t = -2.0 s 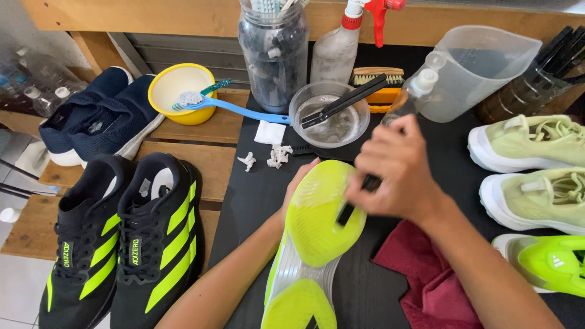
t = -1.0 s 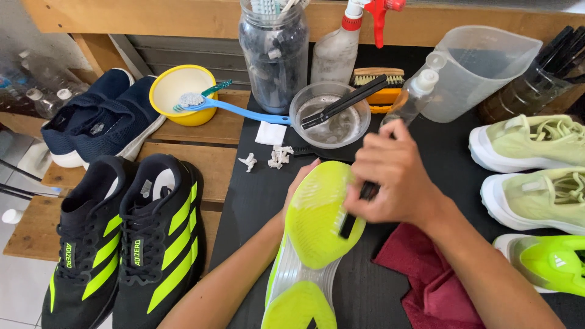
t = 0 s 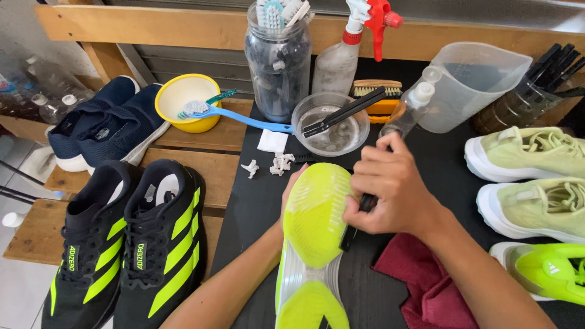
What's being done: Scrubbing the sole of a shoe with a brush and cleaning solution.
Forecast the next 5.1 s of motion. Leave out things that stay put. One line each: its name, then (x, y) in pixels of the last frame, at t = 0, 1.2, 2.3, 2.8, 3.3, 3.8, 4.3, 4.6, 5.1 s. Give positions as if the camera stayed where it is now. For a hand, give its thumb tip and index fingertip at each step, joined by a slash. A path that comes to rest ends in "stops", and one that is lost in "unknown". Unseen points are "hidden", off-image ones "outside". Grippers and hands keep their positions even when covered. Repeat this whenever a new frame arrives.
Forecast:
small black scrubbing brush: (365, 207) (369, 202) (362, 202) (365, 194) (367, 196) (366, 186) (372, 190) (365, 188) (373, 184)
right hand: (351, 190)/(372, 196) (356, 182)/(375, 191) (352, 181)/(370, 195) (356, 176)/(375, 192) (357, 174)/(378, 193) (359, 168)/(377, 187) (363, 171)/(381, 188) (359, 169)/(378, 187) (366, 166)/(385, 185)

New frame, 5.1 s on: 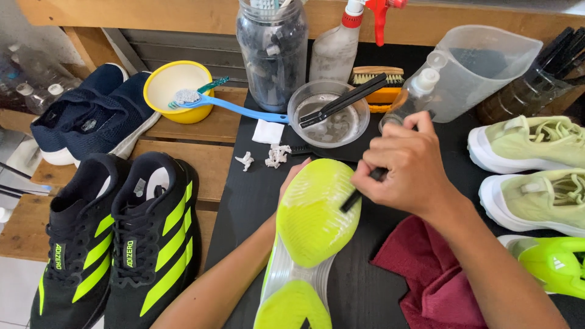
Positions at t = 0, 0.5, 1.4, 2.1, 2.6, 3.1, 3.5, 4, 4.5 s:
small black scrubbing brush: (373, 178) (367, 184) (368, 182) (362, 183) (373, 194) (363, 185) (355, 190) (372, 199) (359, 191)
right hand: (365, 159)/(385, 179) (359, 164)/(380, 184) (361, 162)/(381, 183) (353, 163)/(375, 186) (360, 168)/(383, 190) (354, 165)/(375, 188) (349, 168)/(369, 192) (357, 176)/(378, 195) (351, 168)/(371, 193)

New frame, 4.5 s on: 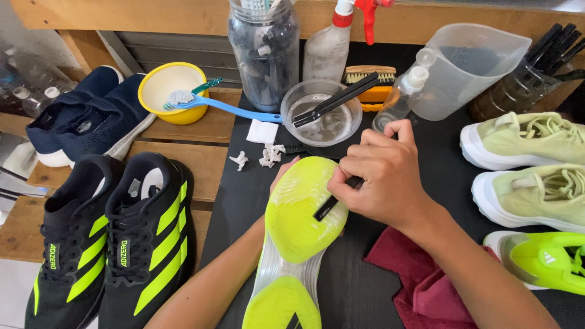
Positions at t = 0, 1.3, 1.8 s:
small black scrubbing brush: (348, 186) (351, 195) (344, 199)
right hand: (340, 164)/(360, 188) (339, 174)/(361, 194) (334, 175)/(357, 197)

